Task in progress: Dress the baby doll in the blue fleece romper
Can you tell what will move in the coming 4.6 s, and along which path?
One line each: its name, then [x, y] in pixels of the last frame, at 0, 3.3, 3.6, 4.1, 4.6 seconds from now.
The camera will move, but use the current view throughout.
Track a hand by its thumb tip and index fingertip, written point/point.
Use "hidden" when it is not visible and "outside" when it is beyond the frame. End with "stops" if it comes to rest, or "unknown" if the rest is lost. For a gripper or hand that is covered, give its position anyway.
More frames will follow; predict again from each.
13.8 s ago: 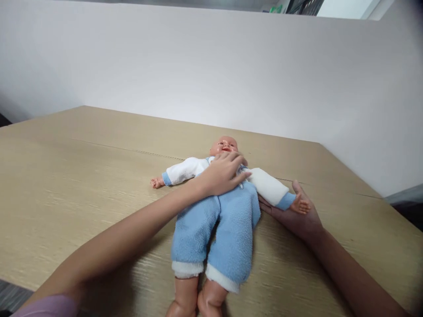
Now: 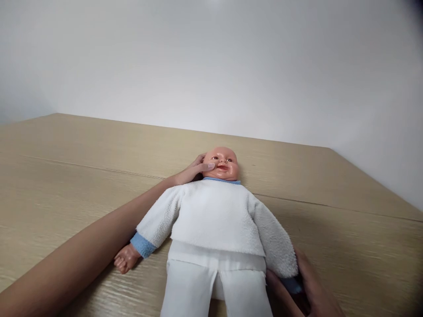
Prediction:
baby doll in white top: [218, 240] [216, 266] stops

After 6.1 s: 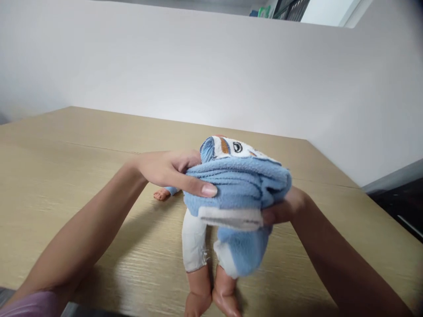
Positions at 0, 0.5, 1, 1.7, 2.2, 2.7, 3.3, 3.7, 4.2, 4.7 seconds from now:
blue fleece romper: [237, 195] [226, 225] [218, 260] [213, 258] [205, 265] [205, 234] [224, 234] [226, 238] [238, 241] [239, 245]
left hand: [202, 207]/[195, 195] [212, 258]/[220, 226] [205, 252]/[204, 253] [194, 251]/[192, 249] [188, 263]/[193, 253] [182, 231]/[186, 220] [193, 235]/[192, 197] [229, 224]/[215, 212] [231, 237]/[235, 223] [229, 246]/[235, 235]
right hand: [257, 216]/[227, 199] [227, 244]/[218, 209] [224, 257]/[218, 254] [220, 255]/[223, 257] [210, 263]/[206, 240] [209, 243]/[207, 228] [239, 228]/[228, 204] [249, 211]/[235, 203] [259, 199]/[252, 199] [263, 215]/[245, 211]

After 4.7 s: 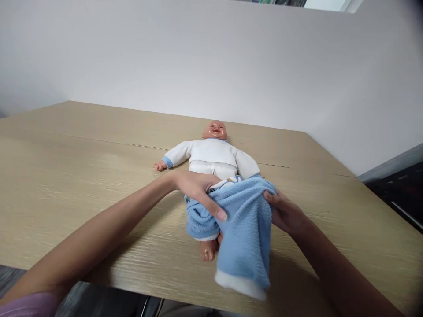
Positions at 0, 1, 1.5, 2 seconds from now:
blue fleece romper: [235, 225] [231, 223] [228, 210] [227, 209]
left hand: [224, 223]/[230, 215] [227, 215]/[231, 216] [212, 223]/[244, 203] [218, 220]/[245, 197]
right hand: [258, 195]/[242, 195] [270, 256]/[233, 229] [247, 217]/[245, 220] unknown

